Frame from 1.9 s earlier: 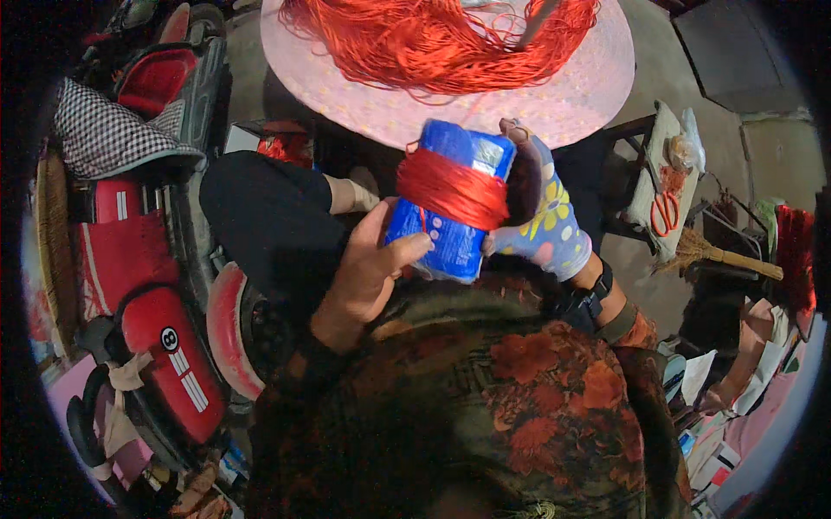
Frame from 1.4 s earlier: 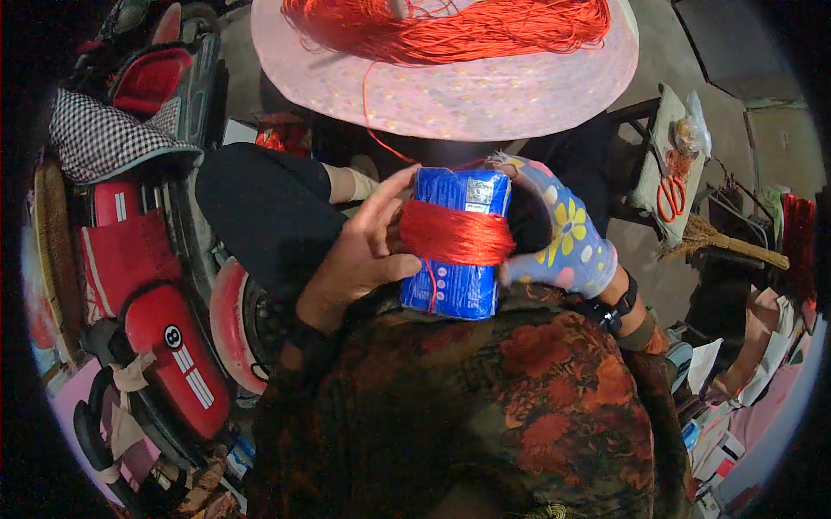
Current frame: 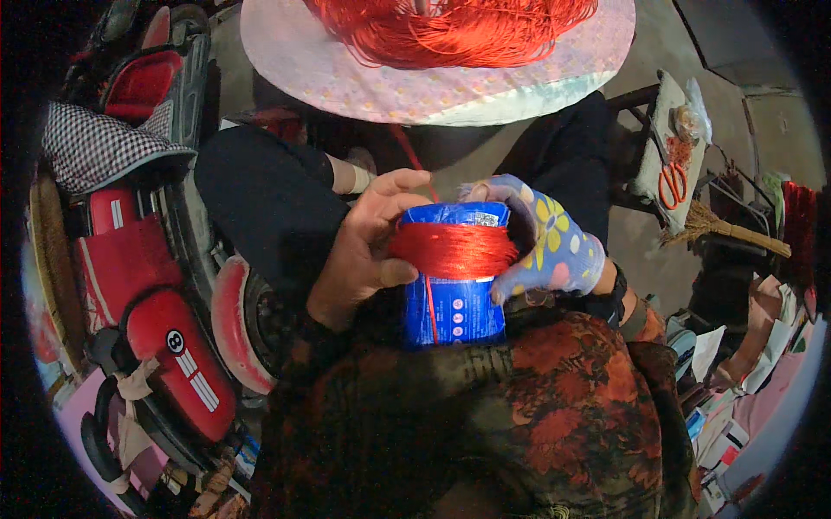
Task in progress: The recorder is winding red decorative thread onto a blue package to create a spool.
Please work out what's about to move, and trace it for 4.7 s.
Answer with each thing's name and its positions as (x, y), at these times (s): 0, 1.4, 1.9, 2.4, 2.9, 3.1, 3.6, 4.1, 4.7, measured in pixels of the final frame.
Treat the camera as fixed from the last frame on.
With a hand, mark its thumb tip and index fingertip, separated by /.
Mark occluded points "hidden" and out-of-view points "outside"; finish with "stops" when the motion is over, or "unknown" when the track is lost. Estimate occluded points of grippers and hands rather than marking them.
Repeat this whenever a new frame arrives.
blue plastic package: (454, 275) (459, 289) (461, 285) (460, 277) (385, 256) (345, 275) (368, 297) stops
small red thread bundle: (453, 249) (453, 218) (441, 203) (451, 167) (537, 126) (567, 106) (486, 176) (465, 185) (478, 161)
left hand: (419, 286)/(420, 175) (408, 246)/(432, 168) (400, 235)/(420, 165) (403, 179)/(423, 143) (389, 273)/(392, 164) (347, 304)/(358, 196) (426, 236)/(415, 162) (462, 195)/(456, 119) (471, 184)/(460, 108)
right hand: (490, 305)/(469, 194) (483, 249)/(469, 175) (475, 219)/(457, 163) (491, 176)/(453, 145) (573, 107)/(545, 70) (595, 92)/(574, 55) (492, 189)/(471, 155) (481, 194)/(467, 133) (513, 166)/(515, 143)

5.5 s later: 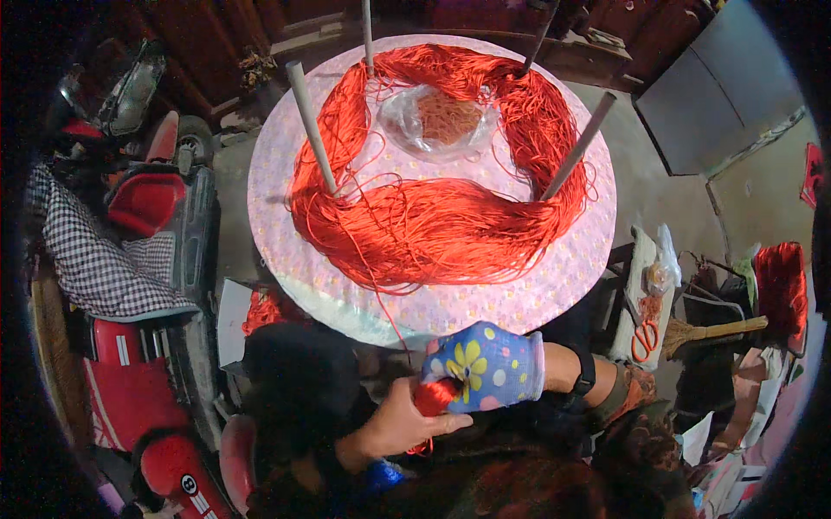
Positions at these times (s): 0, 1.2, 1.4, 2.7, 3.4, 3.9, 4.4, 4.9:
small red thread bundle: (435, 400) (407, 398) (408, 398) (389, 400) (421, 407) (446, 417) (458, 415) (441, 410)
thin rubber band: hidden hidden hidden hidden (475, 394) (501, 402) (482, 413) (464, 423)
left hand: (463, 415)/(457, 386) (440, 402)/(436, 402) (438, 403)/(437, 402) (421, 378)/(417, 374) (454, 390)/(453, 388) (480, 417)/(476, 410) (483, 418)/(482, 400) (470, 398)/(468, 401)
right hand: (451, 412)/(430, 383) (467, 118)/(464, 108) (440, 125)/(442, 117) (510, 246)/(488, 245) (502, 416)/(495, 396) (511, 420)/(487, 398) (468, 439)/(455, 394) (480, 445)/(480, 435)

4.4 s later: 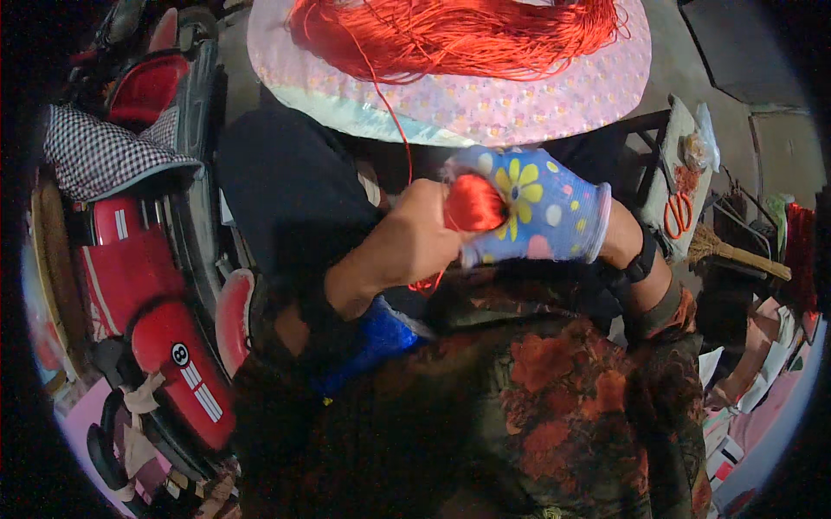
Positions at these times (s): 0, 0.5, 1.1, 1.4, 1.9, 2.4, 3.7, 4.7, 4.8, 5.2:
small red thread bundle: (461, 221) (437, 199) (447, 200) (432, 185) (485, 211) (437, 181) hidden (473, 211) (464, 205) (421, 186)
thin rubber band: (489, 204) (466, 220) (476, 211) (482, 206) (483, 190) (484, 176) hidden hidden hidden hidden
left hand: (491, 225)/(492, 204) (475, 183)/(473, 190) (484, 207)/(481, 196) (466, 160)/(456, 178) (500, 226)/(484, 222) (470, 172)/(468, 172) (491, 205)/(497, 181) (480, 188)/(474, 182) (470, 176)/(465, 172) (426, 145)/(442, 148)
right hand: (469, 241)/(455, 173) (486, 258)/(486, 242) (482, 221)/(482, 195) (516, 203)/(506, 202) (507, 163)/(503, 159) (498, 212)/(494, 186) (485, 277)/(478, 189) (684, 206)/(683, 195) (676, 202)/(678, 194) (678, 219)/(690, 217)

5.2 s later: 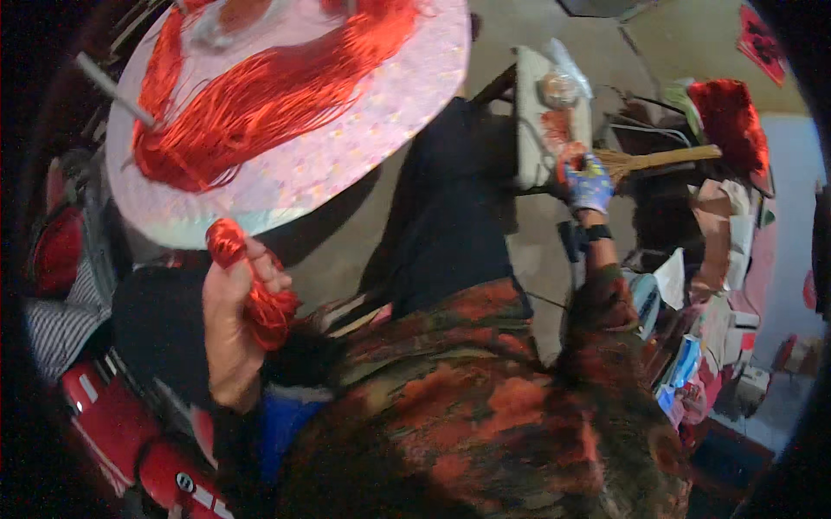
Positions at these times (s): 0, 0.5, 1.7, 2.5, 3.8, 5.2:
small red thread bundle: (253, 285) (200, 333) (206, 321) (243, 326) (179, 352) hidden
orange-handled scissors: (569, 158) (454, 250) (305, 271) (352, 250) (545, 164) (545, 164)
left hand: (236, 252)/(261, 238) (166, 312)/(185, 326) (174, 300)/(206, 307) (273, 300)/(253, 319) (174, 326)/(193, 338) (273, 491)/(258, 481)
right hand: (568, 162)/(581, 154) (435, 246)/(422, 234) (336, 287)/(309, 286) (378, 243)/(354, 293) (271, 292)/(237, 288) (313, 413)/(299, 410)

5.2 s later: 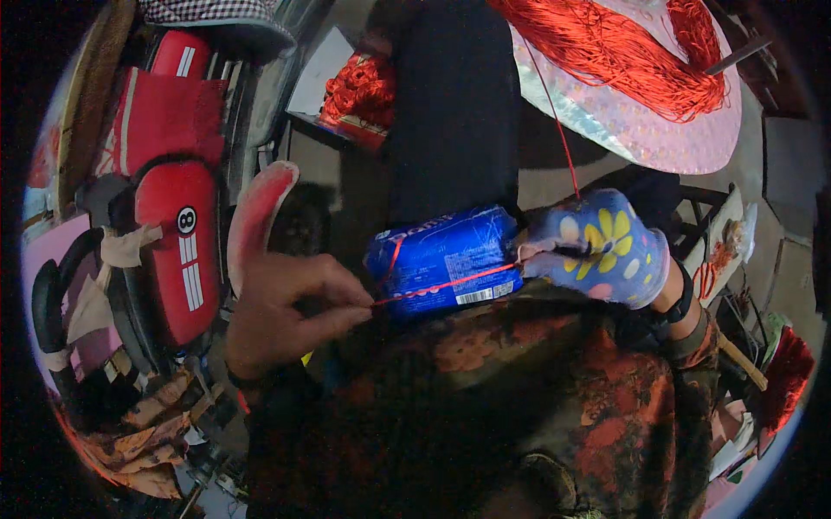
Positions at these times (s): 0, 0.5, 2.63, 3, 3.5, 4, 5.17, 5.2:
blue plastic package: (444, 262) (444, 258) (485, 272) (482, 171) (511, 231) (493, 170) (533, 252) (531, 263)
left hand: (362, 311)/(359, 285) (424, 281)/(388, 221) (460, 269)/(487, 211) (450, 152)/(486, 119) (487, 254)/(497, 189) (479, 197)/(474, 146) (505, 261)/(519, 203) (506, 274)/(526, 212)
right hand: (532, 272)/(528, 259) (533, 262)/(529, 252) (578, 156)/(575, 143) (577, 200)/(569, 191) (602, 199)/(601, 187) (566, 221)/(561, 204) (589, 197)/(587, 183) (597, 179)/(591, 165)

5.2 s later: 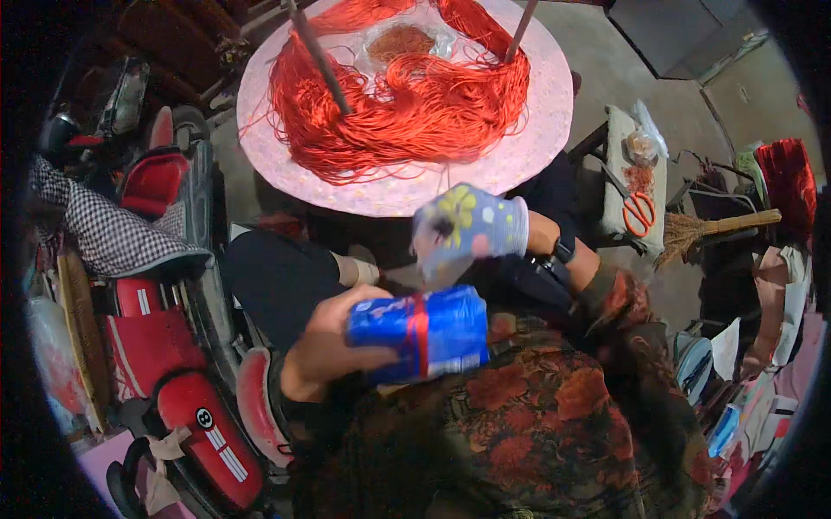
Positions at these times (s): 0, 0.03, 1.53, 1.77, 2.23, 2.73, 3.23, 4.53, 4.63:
blue plastic package: (418, 335) (414, 346) (371, 257) (418, 331) (394, 277) (375, 269) (386, 294) (418, 335) (378, 363)
left hand: (388, 358)/(384, 309) (384, 369)/(386, 315) (361, 274)/(339, 254) (390, 341)/(389, 303) (390, 306)/(372, 265) (369, 295)/(347, 258) (395, 308)/(380, 266) (388, 352)/(398, 302) (382, 356)/(398, 296)
right hand: (433, 267)/(432, 253) (431, 249)/(427, 237) (442, 292)/(437, 281) (426, 266)/(426, 257) (456, 305)/(443, 294) (458, 298)/(447, 291) (442, 302)/(440, 287) (439, 250)/(429, 235) (438, 240)/(430, 229)

